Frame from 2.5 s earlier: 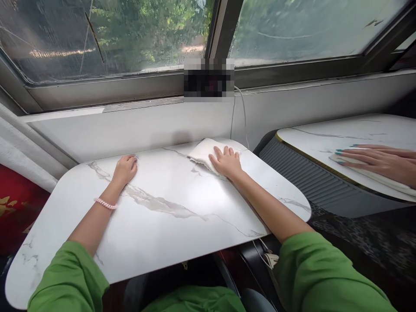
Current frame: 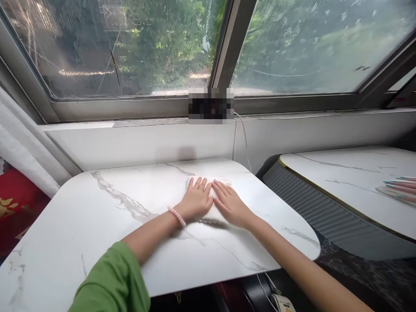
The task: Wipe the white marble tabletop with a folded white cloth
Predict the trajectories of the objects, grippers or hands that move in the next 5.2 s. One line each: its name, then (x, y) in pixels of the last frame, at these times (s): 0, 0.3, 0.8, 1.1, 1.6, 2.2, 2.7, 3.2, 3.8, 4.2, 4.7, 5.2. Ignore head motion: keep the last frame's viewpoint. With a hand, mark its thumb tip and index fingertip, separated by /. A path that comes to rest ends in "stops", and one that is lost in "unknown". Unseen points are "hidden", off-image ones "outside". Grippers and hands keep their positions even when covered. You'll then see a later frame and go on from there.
folded white cloth: (209, 203) (237, 248) (241, 210) (235, 186) (230, 168) (237, 183) (282, 240) (256, 226) (192, 172) (195, 183) (193, 265) (160, 184)
left hand: (213, 197)/(210, 184) (245, 245)/(236, 218) (246, 203)/(241, 187) (239, 179)/(233, 169) (231, 162)/(227, 156) (241, 179)/(234, 168) (295, 234)/(282, 211) (264, 223)/(256, 202) (190, 165)/(191, 159) (194, 179)/(192, 169) (192, 262)/(192, 231) (158, 180)/(160, 171)
right hand: (213, 198)/(209, 183) (242, 245)/(235, 218) (247, 200)/(238, 185) (239, 179)/(230, 170) (232, 162)/(226, 156) (240, 178)/(231, 168) (289, 234)/(280, 211) (261, 218)/(251, 200) (194, 164)/(191, 158) (196, 177)/(192, 168) (193, 259)/(186, 225) (161, 179)/(160, 168)

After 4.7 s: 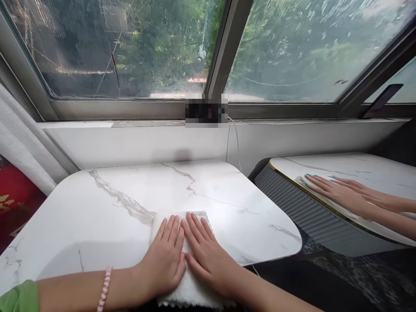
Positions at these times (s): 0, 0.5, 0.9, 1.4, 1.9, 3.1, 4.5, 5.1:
folded white cloth: (187, 258) (156, 183) (155, 179) (152, 252) (129, 216) (103, 264) (83, 201) (30, 276)
left hand: (185, 256)/(186, 227) (155, 179)/(157, 171) (153, 174)/(157, 168) (146, 244)/(156, 221) (122, 205)/(128, 190) (100, 257)/(107, 227) (79, 194)/(85, 184) (16, 275)/(28, 243)
right hand: (187, 254)/(180, 221) (158, 179)/(157, 168) (157, 174)/(156, 165) (150, 248)/(148, 218) (127, 206)/(126, 192) (100, 254)/(102, 227) (80, 196)/(85, 182) (14, 277)/(25, 243)

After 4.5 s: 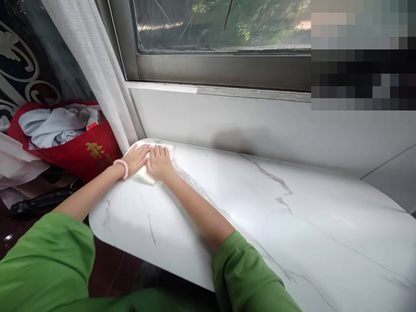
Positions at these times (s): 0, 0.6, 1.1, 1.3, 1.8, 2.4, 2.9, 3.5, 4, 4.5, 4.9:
folded white cloth: (148, 165) (114, 215) (143, 161) (154, 151) (155, 152) (161, 206) (179, 224) (195, 156) (212, 196) (241, 236) (234, 164)
left hand: (146, 158)/(150, 149) (106, 210)/(113, 189) (139, 156)/(142, 148) (150, 145)/(154, 139) (153, 146)/(155, 139) (158, 198)/(164, 181) (174, 215)/(181, 193) (195, 147)/(197, 142) (212, 185)/(214, 173) (244, 225)/(251, 203) (238, 156)/(241, 149)
right hand: (147, 160)/(151, 148) (106, 212)/(111, 189) (141, 157)/(142, 148) (152, 146)/(153, 139) (155, 148)/(156, 138) (161, 202)/(164, 180) (177, 219)/(176, 194) (198, 149)/(196, 141) (216, 190)/(214, 172) (244, 227)/(240, 199) (241, 159)/(240, 147)

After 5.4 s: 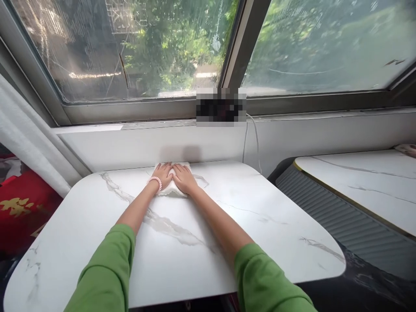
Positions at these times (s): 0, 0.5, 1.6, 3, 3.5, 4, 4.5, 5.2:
folded white cloth: (172, 179) (192, 226) (209, 197) (263, 255) (241, 205) (223, 172) (236, 188) (298, 241)
left hand: (172, 174)/(173, 167) (194, 217)/(190, 199) (208, 187)/(208, 178) (269, 245)/(260, 220) (242, 194)/(239, 183) (223, 165)/(224, 160) (238, 180)/(234, 171) (306, 230)/(290, 207)
right hand: (175, 174)/(172, 166) (195, 220)/(189, 201) (208, 188)/(207, 177) (267, 250)/(265, 222) (245, 195)/(237, 182) (227, 167)/(224, 159) (240, 183)/(233, 172) (303, 232)/(293, 207)

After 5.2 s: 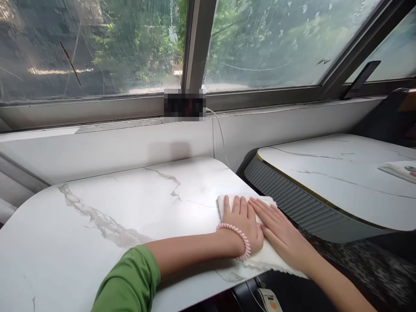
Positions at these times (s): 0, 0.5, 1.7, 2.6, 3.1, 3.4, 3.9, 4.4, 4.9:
folded white cloth: (257, 234) (224, 189) (219, 187) (249, 234) (209, 193) (192, 175) (190, 184) (201, 247) (189, 246)
left hand: (262, 223)/(250, 201) (224, 181)/(218, 171) (221, 181)/(215, 170) (254, 222)/(247, 203) (208, 184)/(207, 174) (190, 169)/(190, 162) (189, 179)/(188, 170) (206, 237)/(201, 215) (194, 237)/(191, 215)
right hand: (261, 224)/(251, 201) (225, 182)/(215, 171) (222, 181)/(215, 171) (255, 222)/(244, 203) (212, 185)/(207, 174) (193, 170)/(190, 162) (193, 179)/(187, 170) (205, 240)/(198, 214) (195, 237)/(185, 213)

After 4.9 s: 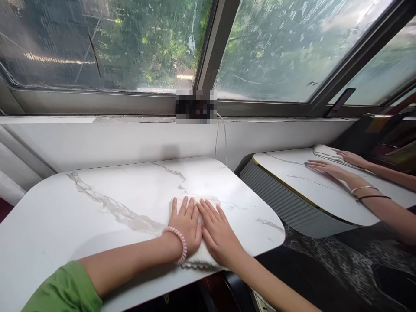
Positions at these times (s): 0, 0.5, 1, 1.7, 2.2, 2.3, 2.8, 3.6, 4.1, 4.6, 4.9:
folded white cloth: (198, 231) (158, 182) (155, 180) (161, 254) (145, 219) (138, 207) (126, 182) (93, 271) (83, 228) (91, 185) (78, 199)
left hand: (203, 223)/(198, 205) (156, 174)/(157, 169) (152, 175)/(153, 169) (163, 248)/(164, 222) (141, 208)/(146, 194) (133, 194)/(139, 184) (125, 174)/(129, 169) (91, 264)/(99, 234) (82, 216)/(89, 200) (90, 177)/(95, 171) (77, 190)/(84, 181)
right hand: (203, 224)/(195, 202) (160, 176)/(156, 168) (157, 176)/(153, 168) (164, 253)/(156, 224) (147, 209)/(144, 192) (138, 196)/(137, 181) (128, 176)/(128, 167) (92, 268)/(93, 234) (82, 220)/(86, 200) (89, 179)/(93, 168) (77, 193)/(82, 178)

